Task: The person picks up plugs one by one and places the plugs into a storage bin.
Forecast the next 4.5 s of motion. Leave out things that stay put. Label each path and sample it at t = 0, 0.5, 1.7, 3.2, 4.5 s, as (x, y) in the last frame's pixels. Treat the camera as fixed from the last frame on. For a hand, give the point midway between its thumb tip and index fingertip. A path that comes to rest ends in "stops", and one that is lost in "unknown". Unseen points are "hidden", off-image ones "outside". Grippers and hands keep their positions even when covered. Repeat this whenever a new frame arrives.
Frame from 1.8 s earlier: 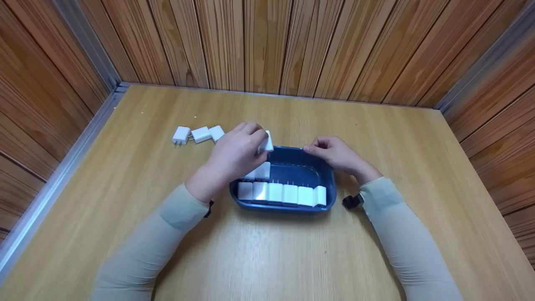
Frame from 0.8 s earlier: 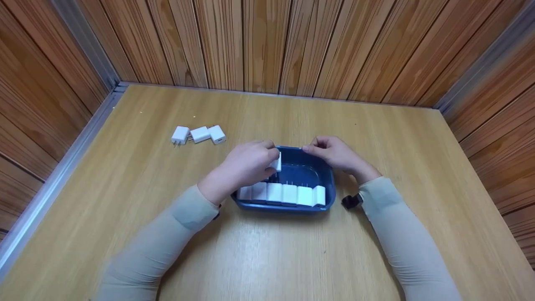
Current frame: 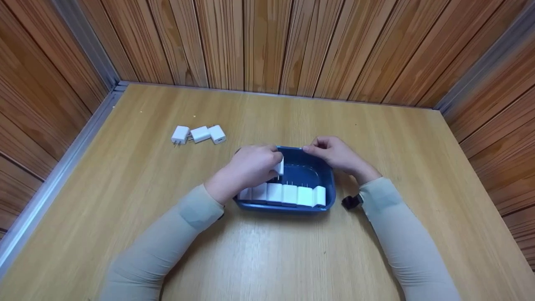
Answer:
left hand: (283, 169) (283, 174) (277, 168) (232, 139) (229, 143)

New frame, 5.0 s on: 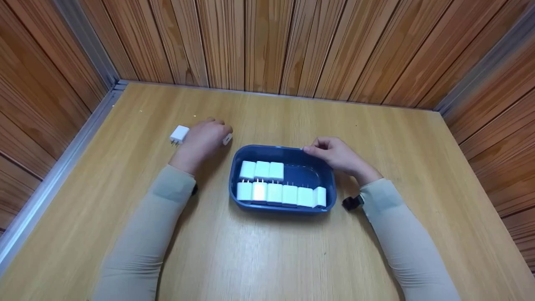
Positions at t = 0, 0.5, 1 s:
white USB charger plug: (227, 138) (231, 133) (235, 126)
left hand: (232, 140) (235, 136) (240, 130)

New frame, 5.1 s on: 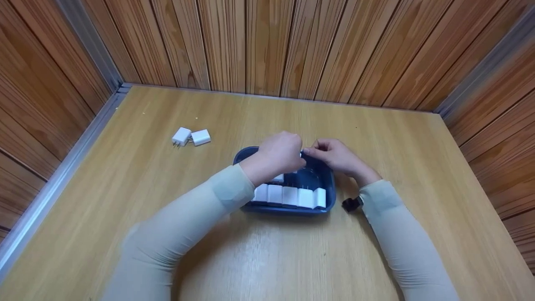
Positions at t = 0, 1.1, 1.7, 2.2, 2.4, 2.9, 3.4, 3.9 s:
white USB charger plug: (300, 155) hidden hidden hidden hidden (292, 181) (291, 174) (291, 174)
left hand: (303, 163) (304, 168) (305, 167) (305, 165) (306, 167) (305, 169) (299, 158) (265, 134)

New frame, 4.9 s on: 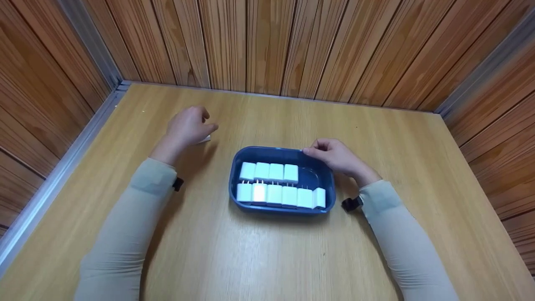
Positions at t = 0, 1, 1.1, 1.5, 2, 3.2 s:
white USB charger plug: (205, 139) (207, 135) (207, 136) (208, 136) (209, 137) (242, 132)
left hand: (216, 123) (211, 137) (210, 138) (209, 138) (211, 139) (250, 135)

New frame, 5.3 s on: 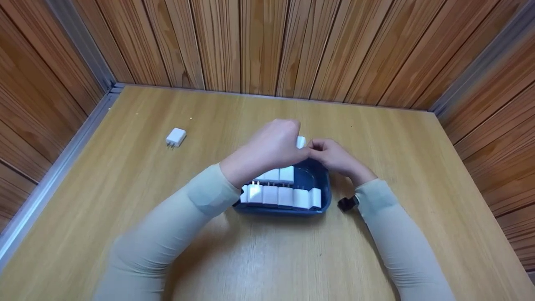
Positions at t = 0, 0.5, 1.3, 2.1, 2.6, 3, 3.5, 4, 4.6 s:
left hand: (309, 148) (311, 157) (313, 172) (313, 171) (316, 171) (318, 170) (317, 172) (314, 173) (312, 173)

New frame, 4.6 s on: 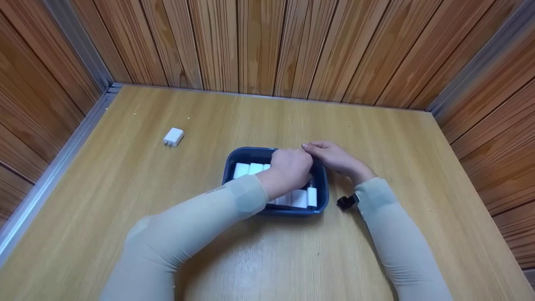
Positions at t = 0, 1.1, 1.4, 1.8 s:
left hand: (310, 172) (307, 164) (282, 140) (228, 115)
right hand: (307, 152) (319, 159) stops

